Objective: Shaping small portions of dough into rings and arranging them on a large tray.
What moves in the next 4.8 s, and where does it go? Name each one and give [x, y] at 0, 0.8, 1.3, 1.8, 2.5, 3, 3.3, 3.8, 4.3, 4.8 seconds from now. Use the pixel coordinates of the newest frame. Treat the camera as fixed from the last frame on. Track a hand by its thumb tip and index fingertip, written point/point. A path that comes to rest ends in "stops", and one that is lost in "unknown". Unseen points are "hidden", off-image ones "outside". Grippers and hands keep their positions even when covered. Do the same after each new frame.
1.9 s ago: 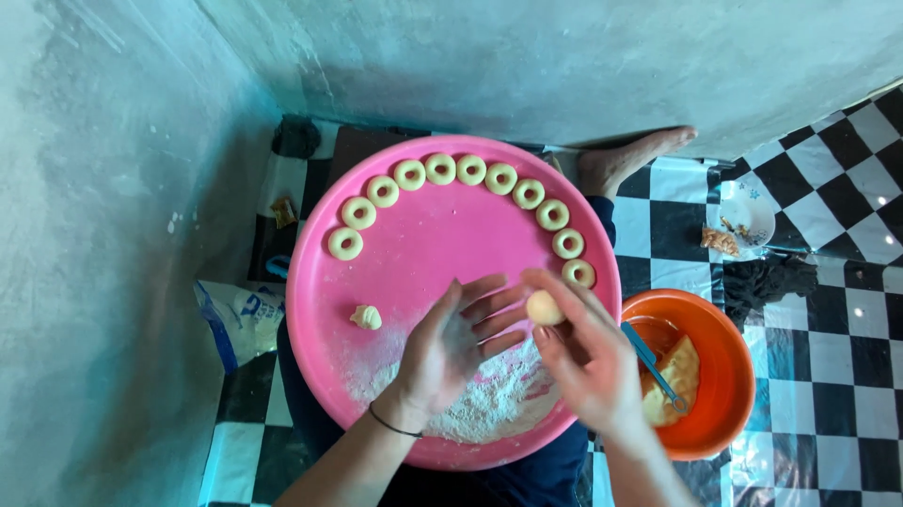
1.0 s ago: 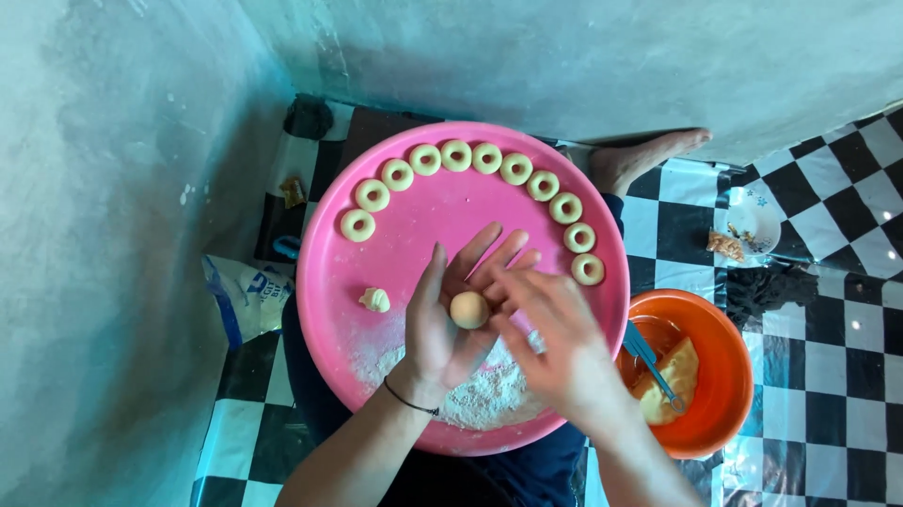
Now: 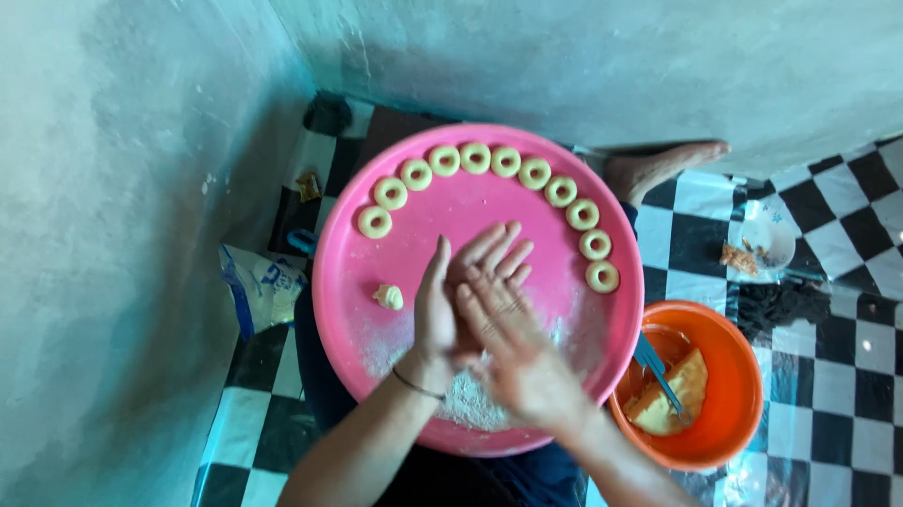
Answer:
pale dough portion: [474, 312] [481, 332] [485, 322] hidden hidden [511, 299] [500, 309] [470, 318] [445, 326] [469, 289]
left hand: [444, 244]/[500, 226] [475, 257]/[520, 254] [435, 265]/[456, 249] [461, 256]/[471, 236] [445, 242]/[464, 235] [437, 253]/[446, 242] [463, 258]/[488, 254] [395, 255]/[412, 244] [385, 257]/[400, 248] [458, 251]/[482, 237]
right hand: [455, 359]/[463, 291] [482, 344]/[483, 311] [494, 321]/[489, 304] [470, 339]/[469, 323] [458, 327]/[448, 306] [520, 302]/[511, 279] [513, 299]/[486, 284] [449, 319]/[448, 303] [441, 335]/[439, 318] [509, 316]/[521, 268]

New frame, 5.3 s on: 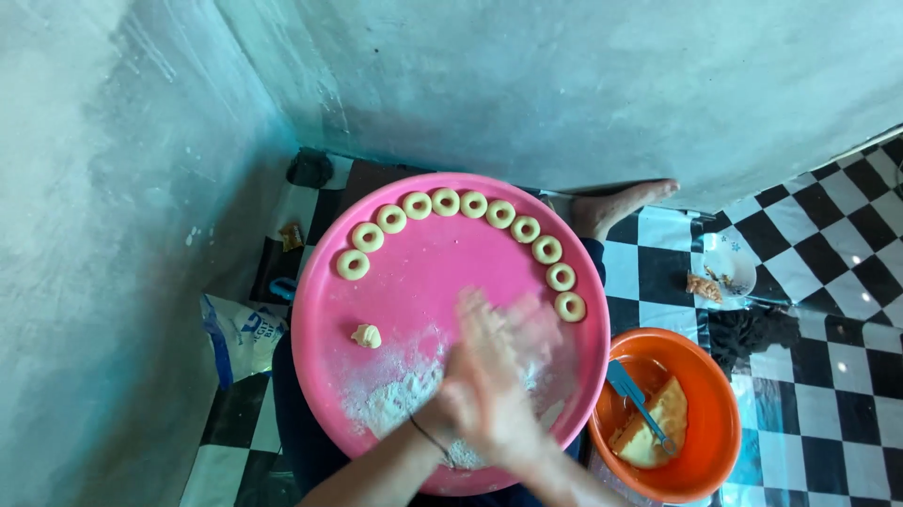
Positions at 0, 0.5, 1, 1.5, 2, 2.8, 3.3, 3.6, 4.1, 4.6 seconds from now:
left hand: [473, 336]/[490, 284] [502, 332]/[526, 288] [424, 287]/[473, 268] [423, 323]/[450, 318] [479, 348]/[490, 296] [416, 287]/[469, 263] [433, 301]/[498, 298] [465, 291]/[491, 295] [429, 275]/[482, 264] [437, 299]/[502, 279]
right hand: [440, 380]/[465, 303] [429, 381]/[448, 312] [424, 368]/[441, 293] [404, 393]/[405, 337] [445, 369]/[445, 297] [433, 348]/[438, 300] [415, 400]/[414, 343] [531, 319]/[519, 328] [454, 340]/[461, 307] [430, 393]/[438, 331]

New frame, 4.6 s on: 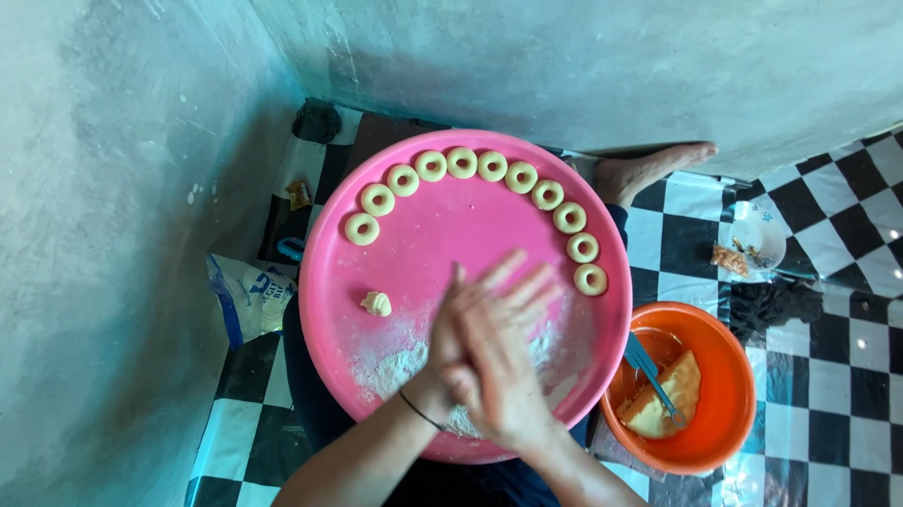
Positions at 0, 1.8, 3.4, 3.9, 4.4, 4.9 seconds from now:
pale dough portion: hidden hidden [465, 298] [491, 290] [506, 289] [492, 286]
left hand: [454, 269]/[525, 251] [487, 264]/[501, 252] [471, 272]/[477, 260] [487, 284]/[504, 257] [488, 281]/[508, 262] [494, 285]/[492, 264]
right hand: [443, 369]/[455, 305] [516, 319]/[512, 291] unknown

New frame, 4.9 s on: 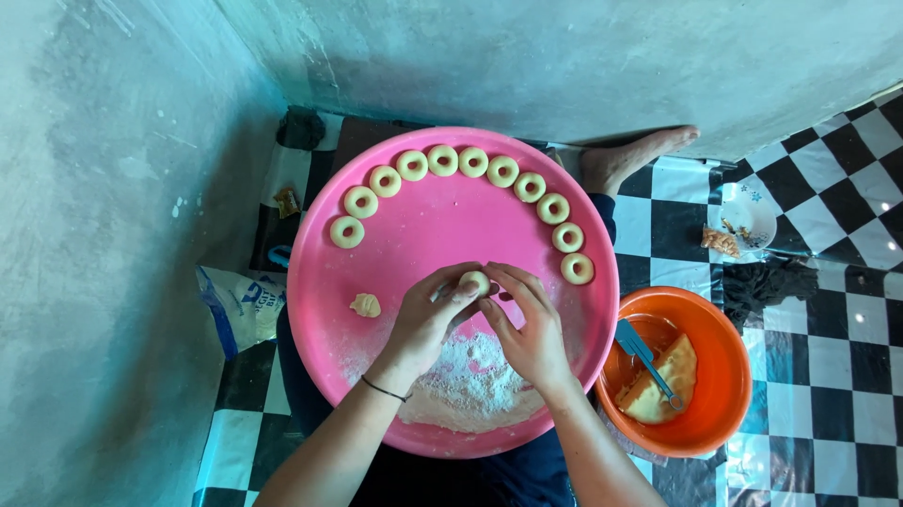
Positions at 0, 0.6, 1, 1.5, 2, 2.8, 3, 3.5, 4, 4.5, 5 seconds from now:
pale dough portion: [474, 284] [469, 288] [482, 280] [469, 224] [464, 236] [457, 250] [459, 260] [459, 260] [457, 279] [455, 299] [480, 308]
left hand: [476, 284]/[476, 263] [480, 296]/[480, 266] [486, 290]/[485, 265] [424, 252]/[418, 228] [440, 295]/[435, 259] [440, 290]/[439, 259] [438, 291]/[438, 259] [431, 283]/[436, 254] [426, 242]/[439, 230] [434, 252]/[463, 221] [470, 275]/[470, 216]
right hand: [483, 300]/[487, 269] [488, 297]/[485, 268] [495, 301]/[494, 272] [513, 252]/[502, 218] [452, 262]/[456, 225] [459, 256]/[454, 253] [488, 248]/[481, 215] [470, 250]/[477, 223] [457, 277]/[471, 245] [493, 348]/[489, 302] [507, 348]/[517, 284]

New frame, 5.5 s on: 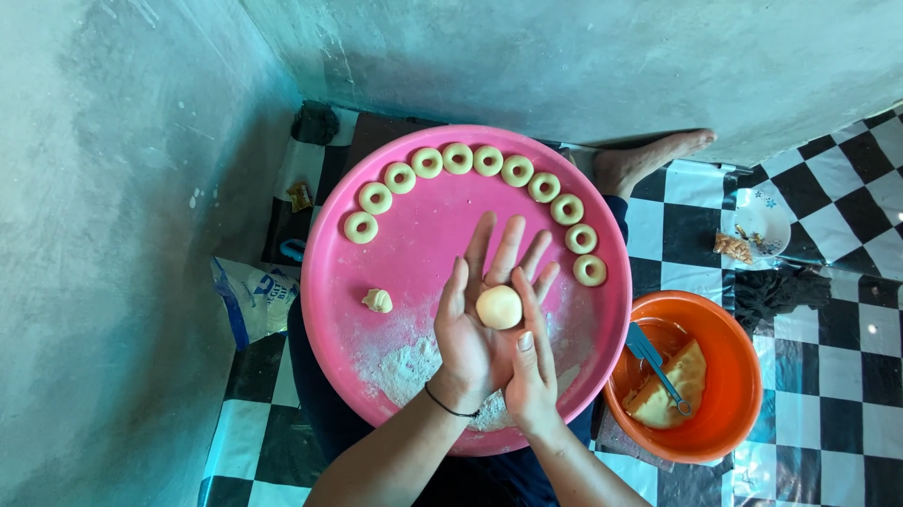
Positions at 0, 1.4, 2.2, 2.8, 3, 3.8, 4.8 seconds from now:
pale dough portion: [499, 307] [479, 300] [485, 304] [512, 287] [500, 289] stops
left hand: [460, 264]/[490, 217] [450, 250]/[501, 226] [464, 243]/[517, 224] [493, 296]/[503, 287] [500, 299]/[503, 284] [492, 297]/[493, 287] [478, 281]/[498, 288]
right hand: [523, 330]/[520, 278] [488, 336]/[481, 303] [521, 304]/[516, 271] [515, 288]/[525, 265] [507, 291]/[507, 270] [505, 286]/[500, 258] [508, 290]/[509, 255]

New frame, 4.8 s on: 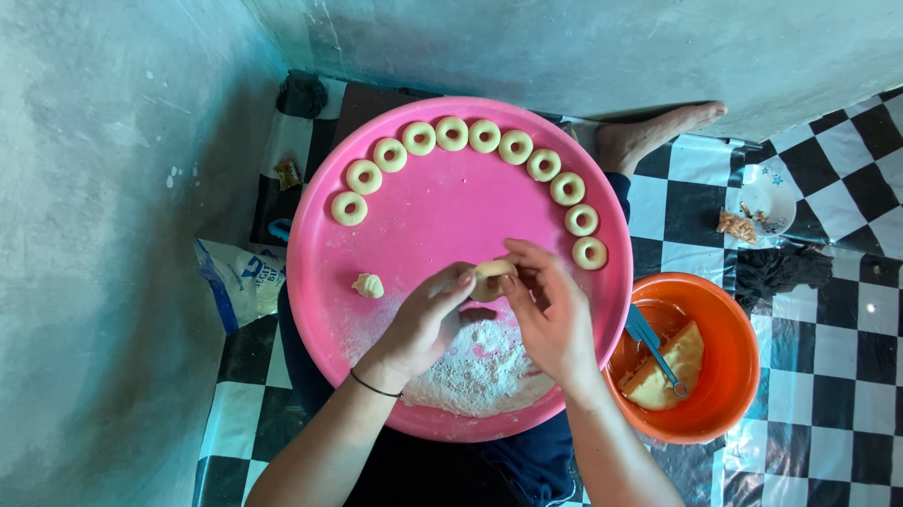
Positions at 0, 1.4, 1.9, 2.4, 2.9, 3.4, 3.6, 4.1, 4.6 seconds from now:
pale dough portion: [491, 279] [475, 321] [453, 284] [463, 286] [474, 276] [484, 291] [482, 285] [469, 277] [467, 278]
left hand: [474, 270]/[495, 277] [442, 268]/[486, 272] [436, 234]/[468, 250] [450, 245]/[479, 272] [461, 240]/[487, 239] [470, 241]/[515, 228] [461, 233]/[510, 224] [451, 245]/[478, 249] [446, 244]/[482, 253]
right hand: [505, 280]/[507, 243] [479, 304]/[482, 291] [494, 292]/[483, 271] [457, 320]/[455, 299] [468, 307]/[467, 294] [499, 290]/[507, 269] [490, 282]/[501, 269] [484, 312]/[481, 289] [467, 307]/[466, 284]

